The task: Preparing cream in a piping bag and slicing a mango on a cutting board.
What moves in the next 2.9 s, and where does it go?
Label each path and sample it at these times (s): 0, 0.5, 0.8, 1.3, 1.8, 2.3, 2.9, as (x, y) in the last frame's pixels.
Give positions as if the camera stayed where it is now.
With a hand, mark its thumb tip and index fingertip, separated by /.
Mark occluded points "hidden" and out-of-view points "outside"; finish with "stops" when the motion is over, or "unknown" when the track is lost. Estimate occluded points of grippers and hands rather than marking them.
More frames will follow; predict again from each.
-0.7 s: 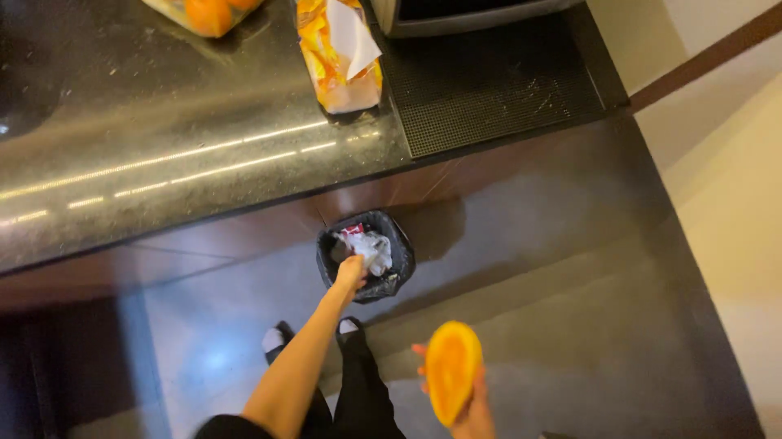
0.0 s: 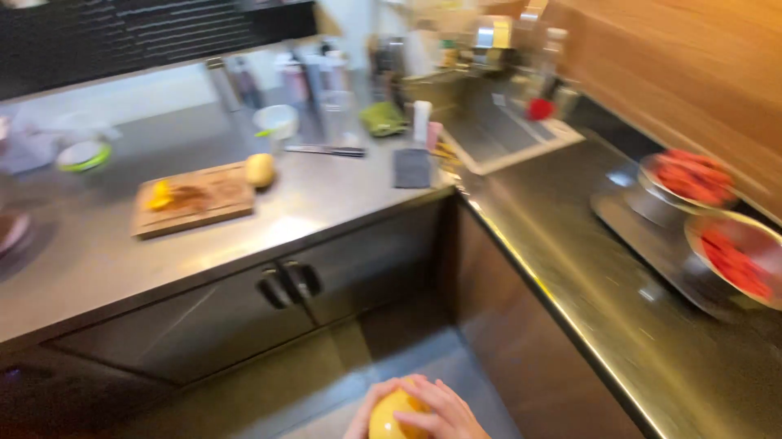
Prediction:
yellow cut mango: (397, 417) (219, 278) (209, 238) (188, 156) (151, 163) (151, 157) (146, 152)
black-handled kitchen knife: (326, 151) (326, 151) (333, 149) (186, 122) (125, 153) (113, 152) (137, 146)
left hand: (389, 384)/(420, 382) (189, 284)/(227, 257) (188, 232)/(214, 221) (167, 148)/(192, 146) (127, 153)/(151, 150) (124, 150)/(147, 142) (121, 139)/(151, 132)
right hand: (419, 434)/(405, 414) (349, 174)/(350, 158) (355, 163)/(352, 149) (217, 134)/(206, 117) (151, 158)/(149, 141) (137, 160)/(140, 132) (157, 156)/(159, 129)

